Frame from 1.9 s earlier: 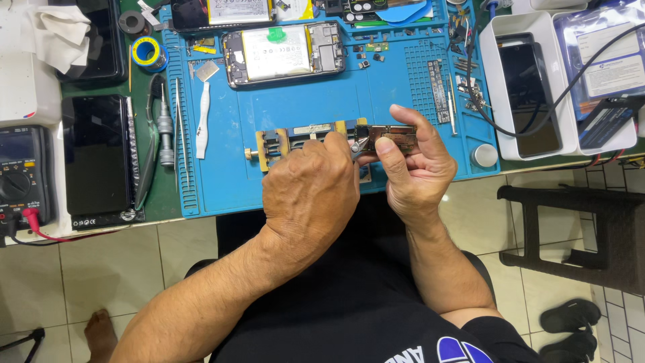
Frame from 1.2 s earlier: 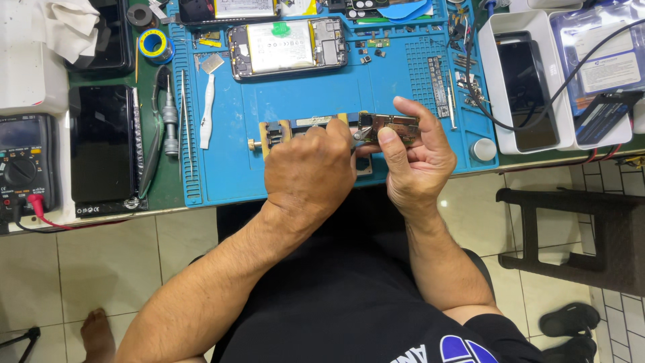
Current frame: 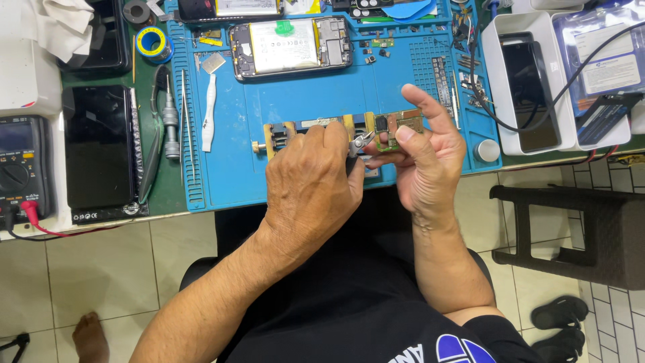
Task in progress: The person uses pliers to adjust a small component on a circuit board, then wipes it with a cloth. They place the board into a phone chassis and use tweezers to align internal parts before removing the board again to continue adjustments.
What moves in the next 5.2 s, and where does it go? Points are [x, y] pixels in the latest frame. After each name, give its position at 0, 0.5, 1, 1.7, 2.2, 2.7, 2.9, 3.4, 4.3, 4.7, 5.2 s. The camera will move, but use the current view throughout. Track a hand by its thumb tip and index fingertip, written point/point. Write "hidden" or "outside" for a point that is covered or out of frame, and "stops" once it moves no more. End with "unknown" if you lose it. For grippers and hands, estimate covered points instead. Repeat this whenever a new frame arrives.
small green circuit board: [395, 129] [401, 128] [404, 131] [393, 137] [394, 136] [395, 133] [398, 137] [396, 141] [395, 143] [393, 145] [390, 149]
black-handled cutting pliers: [356, 148] [365, 150] [370, 153] [359, 145] [359, 143] [356, 161] stops
left hand: [355, 157]/[337, 151] [361, 162]/[343, 156] [366, 162]/[348, 158] [376, 158]/[338, 148] [371, 143]/[333, 153] [362, 167]/[341, 170] [362, 165]/[342, 154] [358, 161]/[339, 168] [358, 169]/[338, 166] [355, 171]/[335, 174] [357, 170]/[335, 179]
right hand: [401, 130]/[409, 88] [411, 126]/[399, 92] [411, 127]/[394, 90] [390, 137]/[398, 117] [390, 138]/[394, 116] [386, 144]/[397, 100] [380, 146]/[393, 117] [378, 147]/[388, 136] [376, 148]/[386, 138] [376, 150]/[385, 141] [373, 149]/[382, 142]

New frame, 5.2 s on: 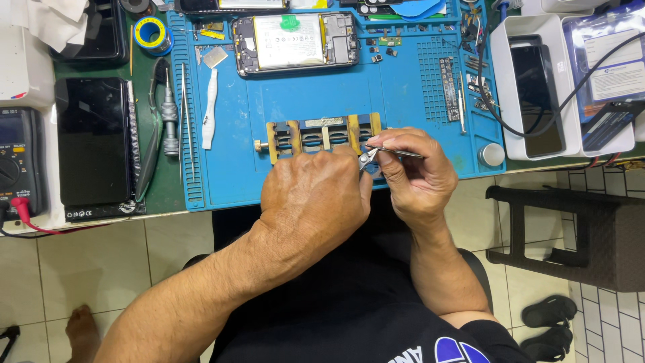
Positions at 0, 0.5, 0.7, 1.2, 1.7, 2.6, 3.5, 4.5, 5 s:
small green circuit board: [397, 152] [385, 164] [385, 169] [405, 148] [394, 147] [390, 155] [387, 156] [383, 159] [383, 160]
black-handled cutting pliers: [363, 162] [349, 171] [350, 170] [343, 157] [355, 159] [365, 166] hidden hidden hidden
left hand: [361, 172]/[338, 181] [352, 181]/[334, 206] [358, 190]/[334, 218] [340, 166]/[322, 164] [344, 163]/[329, 168] [333, 148]/[331, 165] [337, 149]/[331, 169] [326, 158]/[326, 182] [319, 165]/[323, 185]
right hand: [379, 152]/[389, 145] [368, 156]/[376, 155] [365, 155]/[373, 154] [391, 150]/[402, 134] [384, 154]/[395, 119] [383, 159]/[383, 113] [380, 161]/[379, 117] [374, 165]/[369, 126] [373, 166]/[369, 126]

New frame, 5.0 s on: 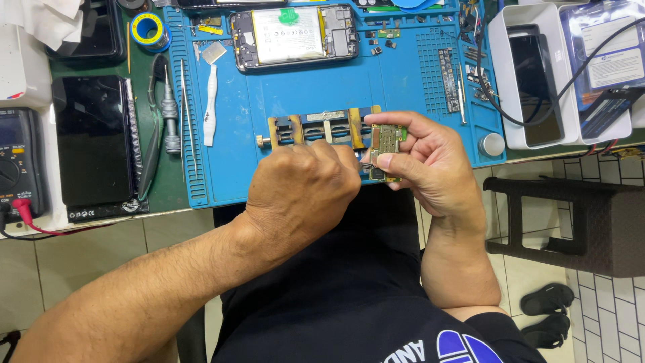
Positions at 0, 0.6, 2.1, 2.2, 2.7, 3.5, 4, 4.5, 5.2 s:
small green circuit board: [384, 150] [401, 133] [396, 127] [397, 126] [392, 121] [387, 130] [387, 127] [386, 118] [386, 115]
black-handled cutting pliers: hidden [341, 145] [203, 87] [193, 94] [181, 91] stops
left hand: [320, 157]/[325, 177] [358, 148]/[346, 160] [215, 92]/[187, 91] [209, 97]/[188, 78] [312, 118]/[307, 127] [371, 120]/[357, 144] [374, 121]/[371, 137] [370, 109]/[366, 128] [369, 111]/[352, 135]
right hand: [375, 157]/[369, 116] [391, 141]/[389, 96] [395, 122]/[381, 93] [398, 122]/[380, 93] [394, 117]/[382, 90] [388, 122]/[368, 101] [389, 119]/[366, 100] [390, 111]/[371, 94] [392, 104]/[374, 84]

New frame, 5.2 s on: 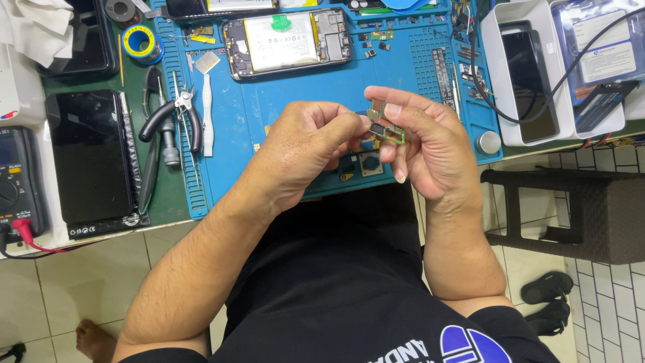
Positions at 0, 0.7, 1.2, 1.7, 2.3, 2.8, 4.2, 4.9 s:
small green circuit board: [384, 123] [386, 122] [393, 115] stops
left hand: [367, 120]/[351, 146] [376, 126]/[359, 152] [372, 134]/[367, 141] [377, 129]/[365, 139] [368, 126]/[366, 143] [353, 129]/[352, 153] [159, 126]/[138, 114] [175, 104]/[200, 116]
right hand: [389, 111]/[370, 90] [385, 109]/[362, 93] [392, 108]/[396, 72] [392, 106]/[399, 70] [392, 107]/[385, 75] [398, 112]/[373, 82] [401, 106]/[376, 83] [406, 105]/[380, 81]

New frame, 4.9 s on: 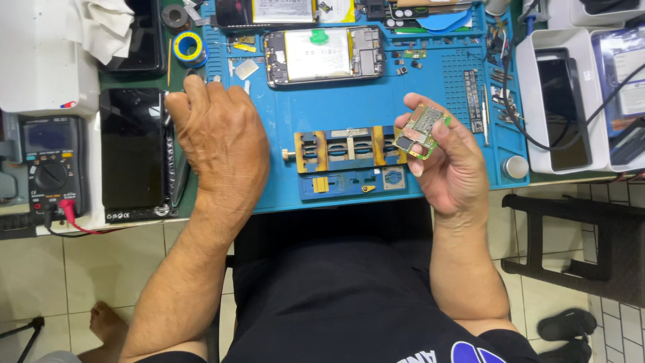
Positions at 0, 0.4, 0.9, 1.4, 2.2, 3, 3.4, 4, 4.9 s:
small green circuit board: [419, 130] [423, 131] [423, 134] [421, 134] [422, 136] [421, 135] [424, 132] [425, 127] [437, 135]
white wrapped flat tool: [246, 91] [261, 99] [378, 169] [409, 169] [411, 172] [397, 177] [313, 140] [221, 99] [221, 120]
left hand: [217, 107]/[238, 120] [231, 114]/[246, 123] [364, 174]/[371, 153] [394, 200]/[408, 183] [398, 205]/[411, 190] [382, 198]/[392, 191] [310, 151]/[309, 133] [221, 106]/[209, 103] [422, 140]/[422, 129]
right hand: [437, 124]/[412, 98] [437, 123]/[410, 99] [439, 119]/[403, 103] [437, 121]/[403, 98] [438, 125]/[404, 102] [435, 121]/[401, 101] [441, 118]/[403, 103] [449, 112]/[407, 107] [455, 111]/[409, 116]

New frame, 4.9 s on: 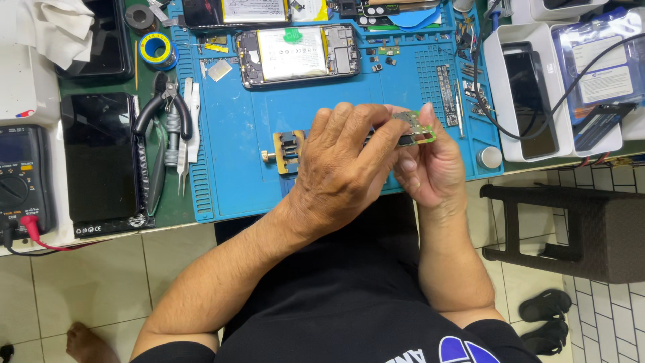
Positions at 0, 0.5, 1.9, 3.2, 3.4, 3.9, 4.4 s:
small green circuit board: [413, 129] [415, 129] [412, 131] [375, 147] [370, 147] [366, 150] [351, 148]
left hand: [400, 134]/[398, 123] [397, 128]/[403, 127] [391, 127]/[401, 133] [345, 149]/[353, 139] [336, 148]/[340, 132] [348, 171]/[341, 130] [333, 167]/[327, 133]
right hand: [429, 105]/[386, 111] [427, 108]/[387, 116] [422, 108]/[383, 125] [390, 144]/[388, 113] [390, 141]/[384, 119] [389, 142]/[382, 117] [394, 136]/[389, 112]

